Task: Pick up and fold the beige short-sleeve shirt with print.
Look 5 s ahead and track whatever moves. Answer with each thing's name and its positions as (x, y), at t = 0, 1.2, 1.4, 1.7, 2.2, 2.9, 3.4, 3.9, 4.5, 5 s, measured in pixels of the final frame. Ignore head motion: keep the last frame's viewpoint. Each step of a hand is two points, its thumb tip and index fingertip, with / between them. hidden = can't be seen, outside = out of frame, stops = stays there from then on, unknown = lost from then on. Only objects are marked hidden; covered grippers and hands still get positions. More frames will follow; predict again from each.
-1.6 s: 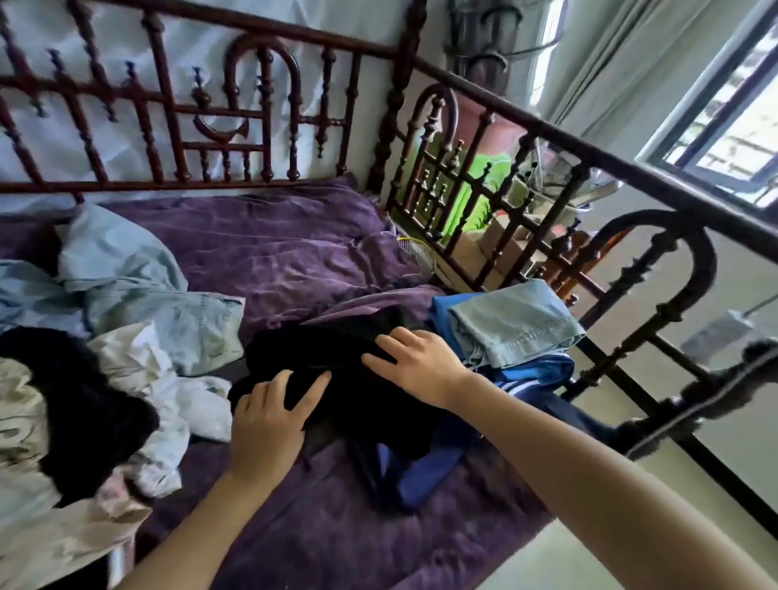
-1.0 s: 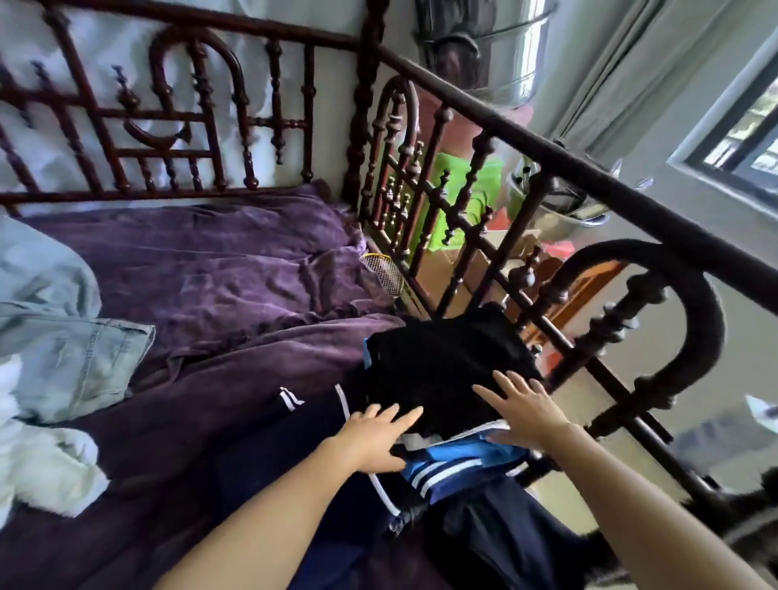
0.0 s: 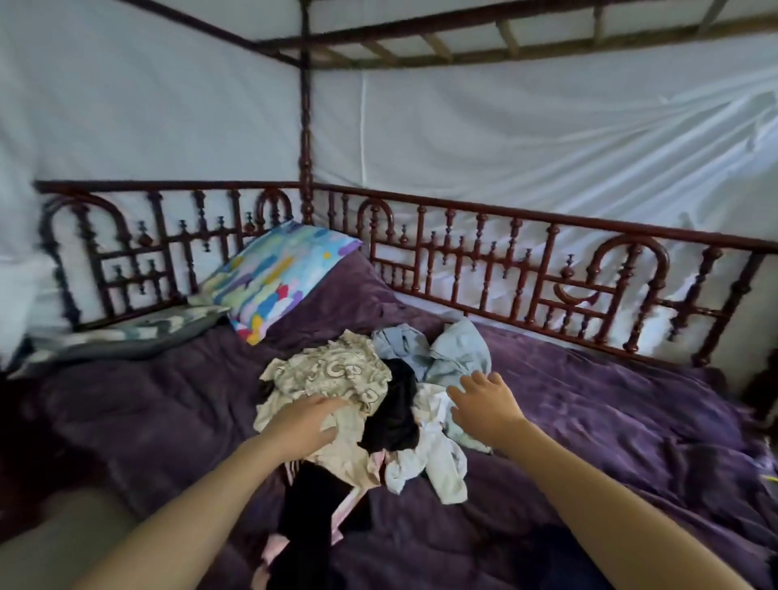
beige letter-print short-sleeve shirt: (334, 372) (334, 372) (334, 372) (334, 372) (334, 372) (334, 372) (313, 335) (266, 304) (221, 284) (249, 284)
cream garment with dark trim: (340, 453) (340, 453) (340, 453) (340, 453) (340, 453) (340, 453) (289, 441) (260, 365) (177, 289) (163, 314)
left hand: (338, 424)/(347, 394) (211, 446)/(215, 433) (214, 468)/(219, 456) (232, 451)/(239, 444) (243, 423)/(252, 420) (282, 418)/(294, 405) (269, 427)/(273, 431) (258, 358)/(248, 352) (230, 311)/(236, 315) (237, 351)/(249, 346)
right hand: (465, 442)/(467, 415) (313, 467)/(317, 463) (310, 494)/(316, 490) (308, 472)/(316, 469) (285, 474)/(302, 473) (305, 422)/(325, 401) (307, 417)/(308, 417) (302, 351)/(306, 353) (284, 312)/(283, 301) (324, 204)/(307, 186)

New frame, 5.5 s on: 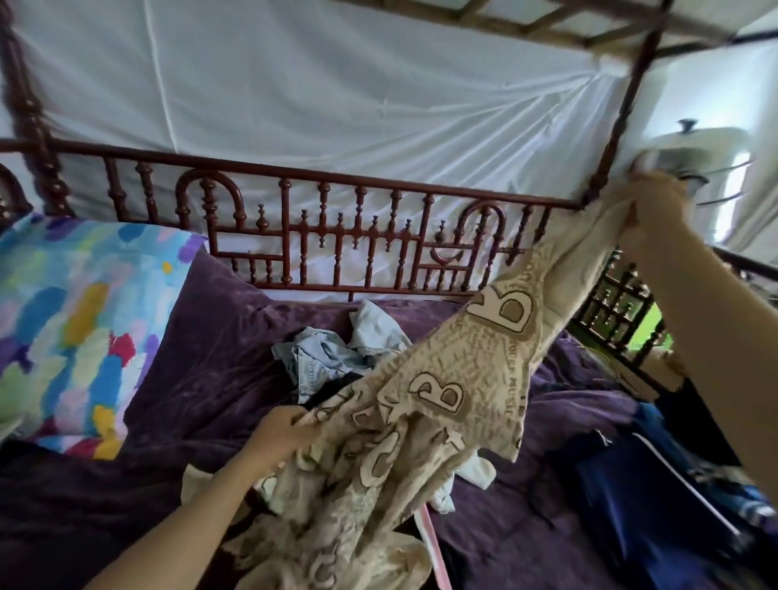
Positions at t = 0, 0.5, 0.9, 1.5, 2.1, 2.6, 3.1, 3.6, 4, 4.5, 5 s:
beige letter-print short-sleeve shirt: (419, 408) (353, 434) (398, 371) (351, 457) (393, 384) (422, 373) (400, 416) (352, 374) (331, 423) (314, 451) (304, 489)
left hand: (331, 424)/(306, 434) (395, 314)/(383, 316) (378, 429)/(374, 385) (339, 351)/(333, 356) (341, 446)/(310, 372) (386, 335)/(391, 343) (304, 351)/(300, 317) (211, 243)/(211, 250) (250, 295)/(224, 283) (227, 324)/(221, 340) (234, 542)/(184, 542)
right hand: (617, 193)/(630, 174) (371, 359)/(370, 318) (419, 217)/(421, 250) (438, 360)/(439, 329) (403, 229)/(407, 240) (468, 221)/(462, 229) (500, 316)/(507, 305) (493, 239)/(502, 238) (436, 293)/(448, 301) (390, 332)/(389, 338) (371, 514)/(397, 491)

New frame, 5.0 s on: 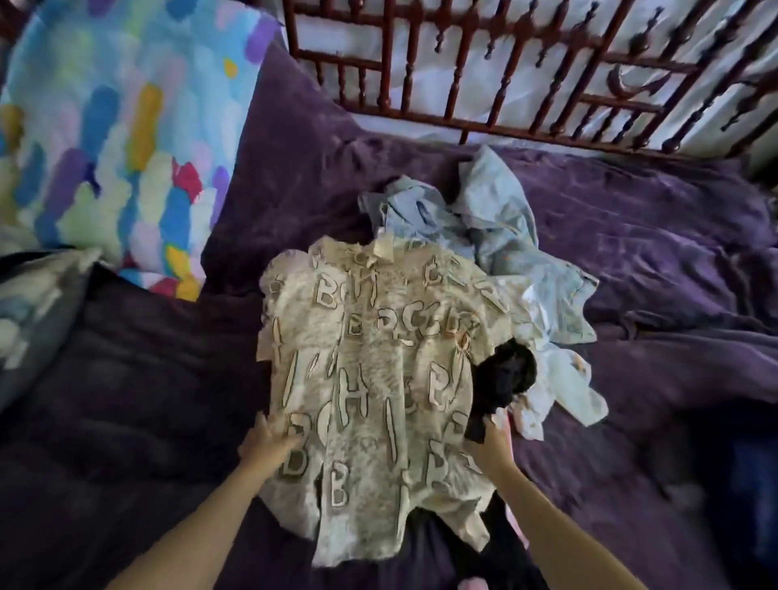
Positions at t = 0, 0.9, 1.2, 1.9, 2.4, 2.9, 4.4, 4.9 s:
beige letter-print short-sleeve shirt: (377, 383) (369, 422) (370, 412) (369, 426) (367, 429) (366, 420) (362, 421) (361, 425)
left hand: (300, 430)/(255, 411) (245, 520)/(248, 528) (251, 564)/(243, 548) (199, 559)/(196, 545) (190, 584)/(180, 571) outside/(168, 555) outside/(214, 566) outside/(174, 585)
right hand: (447, 440)/(481, 417) (525, 579)/outside (470, 543)/(499, 523) (528, 587)/(529, 585) (470, 585)/(453, 527) outside/(307, 573) (500, 560)/(499, 533) (539, 572)/(557, 539)

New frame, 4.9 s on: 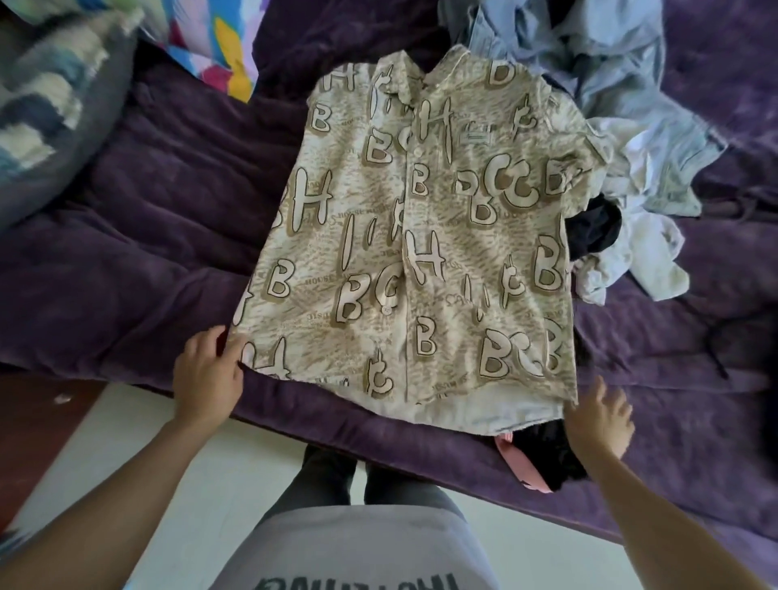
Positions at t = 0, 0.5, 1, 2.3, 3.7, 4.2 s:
beige letter-print short-sleeve shirt: (419, 243) (418, 241) (423, 248) (438, 223) (419, 195) (418, 200)
left hand: (223, 377)/(237, 345) (349, 383)/(357, 352) (365, 408)/(378, 380) (389, 197)/(395, 202) (322, 109)/(329, 107) (249, 121)/(254, 126)
right hand: (574, 405)/(599, 383) (439, 401)/(416, 360) (409, 419)/(412, 401) (659, 118)/(667, 118) (467, 166)/(481, 155) (468, 184)/(478, 159)

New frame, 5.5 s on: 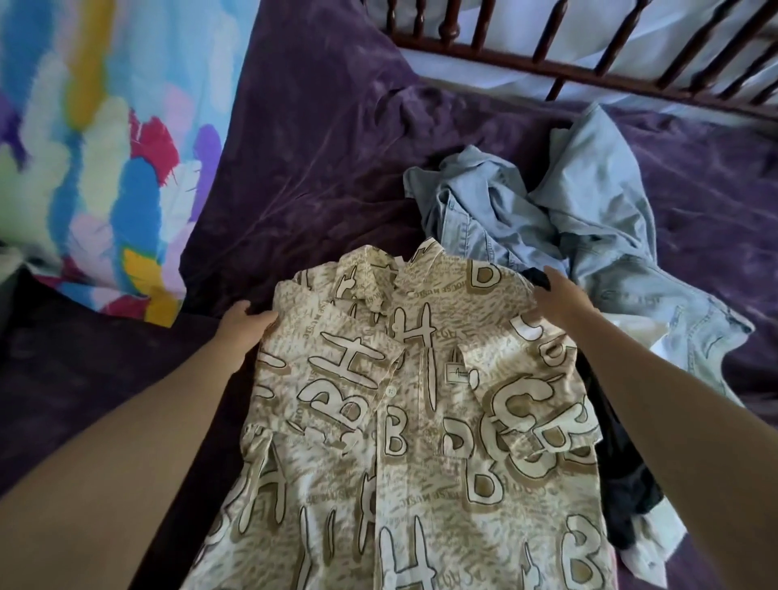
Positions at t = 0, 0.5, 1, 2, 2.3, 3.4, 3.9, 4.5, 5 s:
beige letter-print short-sleeve shirt: (407, 432) (404, 425) (407, 512) (404, 525) (404, 547) outside outside outside outside
left hand: (278, 310)/(249, 302) (266, 300)/(272, 286) (237, 484)/(243, 446) (284, 397)/(285, 355) (250, 378)/(253, 370) outside/(305, 504) outside outside outside
right hand: (529, 294)/(538, 274) (573, 287)/(564, 282) (608, 474)/(592, 439) (585, 403)/(567, 359) (646, 444)/(667, 428) (545, 581)/(524, 501) outside outside outside

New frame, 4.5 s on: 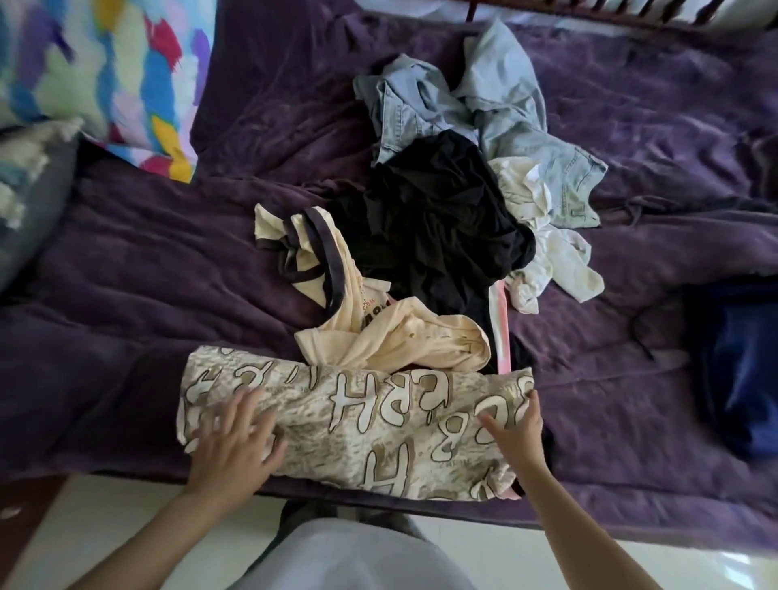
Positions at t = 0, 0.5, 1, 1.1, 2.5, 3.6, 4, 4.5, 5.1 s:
beige letter-print short-sleeve shirt: (359, 426) (368, 409) (340, 398) (312, 390) (285, 397) (380, 365) (752, 417) outside outside
left hand: (292, 426)/(271, 414) (314, 398)/(279, 346) (332, 497)/(330, 444) (350, 446)/(344, 412) (233, 503)/(255, 406) (335, 360)/(349, 332) (652, 389)/(725, 382) outside outside
right hand: (479, 414)/(529, 390) (500, 387)/(517, 387) (392, 344)/(413, 315) (327, 350)/(348, 317) (320, 495)/(290, 420) (447, 426)/(412, 384) outside outside outside

